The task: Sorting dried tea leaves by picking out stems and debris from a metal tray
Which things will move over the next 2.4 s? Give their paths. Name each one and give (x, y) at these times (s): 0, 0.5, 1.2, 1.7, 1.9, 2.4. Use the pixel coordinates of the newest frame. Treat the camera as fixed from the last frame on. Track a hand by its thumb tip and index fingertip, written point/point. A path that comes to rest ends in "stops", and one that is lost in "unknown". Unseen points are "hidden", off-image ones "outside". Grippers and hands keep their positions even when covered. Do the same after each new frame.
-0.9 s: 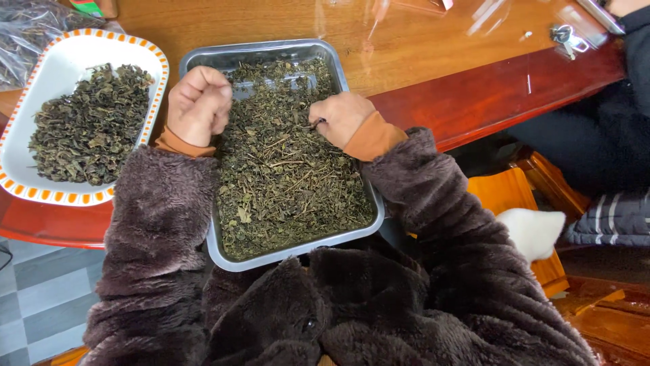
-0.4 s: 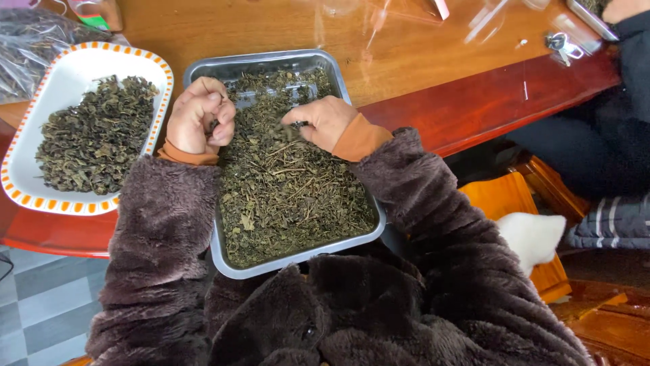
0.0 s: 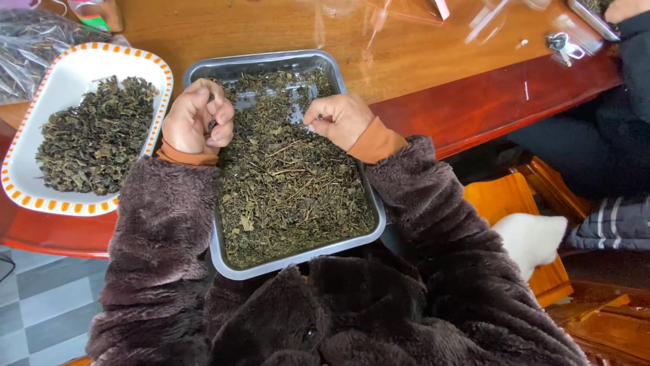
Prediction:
small bunch of dried tea leaves: (322, 118) (303, 127) (331, 122) (308, 126) (335, 120) (318, 121)
right hand: (311, 120)/(304, 123) (302, 136)/(297, 126) (322, 107)/(320, 105) (299, 130)/(298, 130) (315, 99)/(311, 101) (306, 125)/(302, 125)

